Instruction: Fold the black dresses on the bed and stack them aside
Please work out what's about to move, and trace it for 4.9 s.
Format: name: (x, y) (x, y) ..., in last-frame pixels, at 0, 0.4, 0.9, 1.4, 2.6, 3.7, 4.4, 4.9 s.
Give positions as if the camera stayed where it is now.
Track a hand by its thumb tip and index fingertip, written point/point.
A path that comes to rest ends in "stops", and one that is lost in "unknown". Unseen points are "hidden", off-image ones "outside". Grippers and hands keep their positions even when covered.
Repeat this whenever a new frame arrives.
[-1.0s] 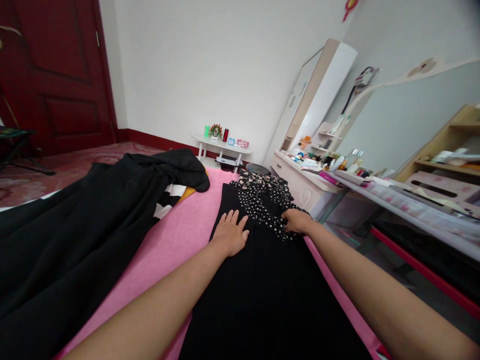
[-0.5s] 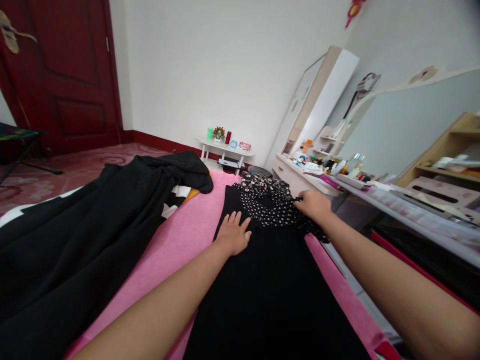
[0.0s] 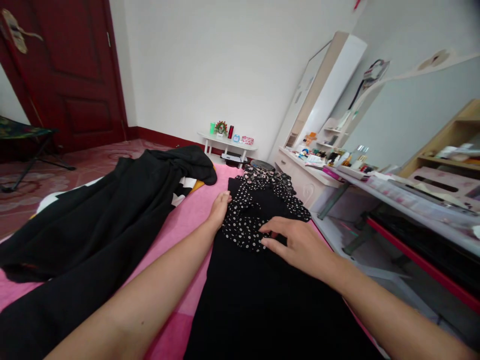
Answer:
black dress with patterned sleeves: (266, 270) (264, 266) (260, 261) (258, 264) (260, 267) (261, 240) (261, 274) (261, 274)
left hand: (227, 193)/(231, 192) (233, 200)/(236, 197) (237, 207)/(239, 201) (236, 208)/(239, 202) (238, 211)/(241, 207) (245, 192)/(243, 186) (234, 218)/(234, 207) (212, 330)/(248, 307)
right hand: (264, 242)/(258, 235) (263, 234)/(265, 219) (253, 324)/(237, 318) (238, 257)/(244, 253) unknown

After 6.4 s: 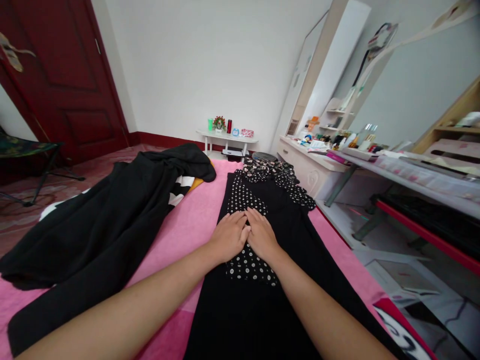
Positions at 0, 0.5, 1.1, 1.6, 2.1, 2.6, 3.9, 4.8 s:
black dress with patterned sleeves: (266, 265) (264, 263) (263, 264) (262, 265) (262, 266) (264, 260) (259, 267) (255, 268)
left hand: (249, 227)/(251, 217) (249, 226)/(253, 218) (249, 226)/(253, 218) (248, 224)/(252, 216) (245, 225)/(251, 221) (250, 229)/(251, 218) (248, 229)/(251, 221) (242, 209)/(247, 192)
right hand: (250, 226)/(246, 211) (249, 226)/(244, 212) (249, 226)/(244, 212) (248, 224)/(246, 211) (249, 223)/(243, 215) (284, 195)/(284, 188) (284, 215)/(278, 209) (301, 349)/(293, 327)

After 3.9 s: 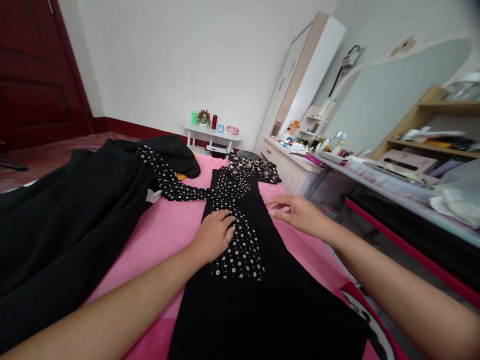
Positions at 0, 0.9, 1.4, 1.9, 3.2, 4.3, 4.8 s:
black dress with patterned sleeves: (244, 265) (245, 267) (236, 256) (239, 246) (239, 237) (228, 251) (228, 252)
left hand: (234, 227)/(237, 219) (228, 207)/(233, 190) (232, 178)/(233, 174) (222, 183)/(225, 179) (256, 215)/(251, 199) (208, 186)/(205, 187) (203, 159)/(199, 161)
right hand: (270, 213)/(264, 207) (287, 340)/(278, 320) unknown

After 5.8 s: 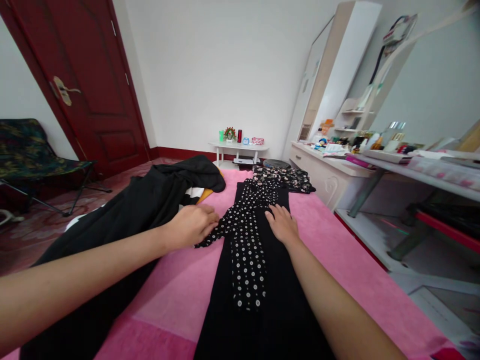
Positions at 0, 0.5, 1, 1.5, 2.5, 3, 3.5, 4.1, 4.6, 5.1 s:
black dress with patterned sleeves: (253, 272) (254, 273) (254, 273) (263, 266) (262, 253) (266, 252) (266, 252) (263, 272) (259, 287) (259, 300)
left hand: (215, 226)/(216, 227) (192, 229)/(209, 202) (190, 158)/(188, 151) (283, 358)/(306, 313) (264, 223)/(272, 213) (264, 223)/(272, 209) (263, 212)/(263, 201) (255, 220)/(257, 210) (234, 264)/(259, 255) (253, 256)/(256, 261)
right hand: (268, 212)/(271, 207) (268, 212)/(271, 207) (269, 212)/(271, 207) (272, 212)/(271, 209) (261, 188)/(268, 183) (277, 188)/(278, 188) (279, 183)/(278, 185) (278, 213)/(275, 201) (301, 279)/(282, 259) (283, 250)/(274, 237)

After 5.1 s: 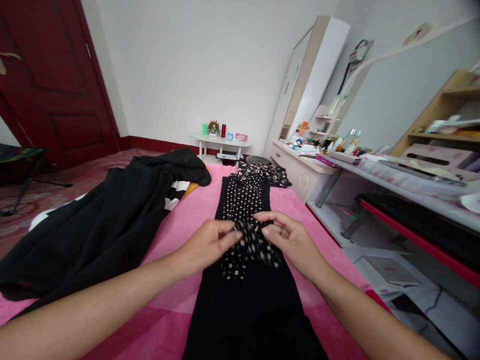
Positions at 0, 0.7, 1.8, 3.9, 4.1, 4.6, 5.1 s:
black dress with patterned sleeves: (246, 268) (245, 269) (241, 256) (258, 267) (255, 263) (249, 262) (245, 264)
left hand: (241, 235)/(244, 240) (214, 185)/(217, 184) (215, 204)/(217, 186) (281, 352)/(315, 348) (269, 234)/(276, 234) (257, 221)/(256, 212) (219, 237)/(227, 207)
right hand: (266, 229)/(259, 220) (257, 278)/(254, 272) (267, 199)/(269, 200) (326, 312)/(320, 318) (281, 226)/(271, 217) (261, 211)/(260, 202) (260, 213)/(260, 204)

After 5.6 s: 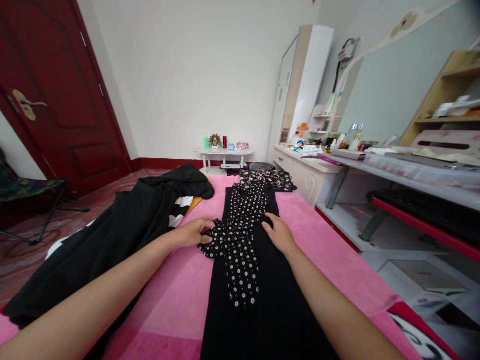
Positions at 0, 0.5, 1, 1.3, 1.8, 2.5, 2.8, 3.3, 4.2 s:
black dress with patterned sleeves: (253, 277) (255, 280) (255, 275) (253, 276) (254, 276) (257, 276) (255, 278) (258, 279) (258, 258)
left hand: (212, 240)/(217, 237) (253, 254)/(238, 248) (218, 271)/(245, 260) (222, 321)/(255, 326) (241, 321)/(269, 268) (246, 248)/(238, 258) (251, 255)/(241, 236) (247, 260)/(240, 237) (276, 239)/(268, 221)
right hand: (265, 222)/(264, 213) (267, 229)/(262, 206) (273, 244)/(257, 236) (288, 279)/(270, 276) (281, 262)/(279, 265) (268, 252)/(268, 246) (275, 260)/(265, 251) (285, 273)/(273, 267) (270, 216)/(274, 218)

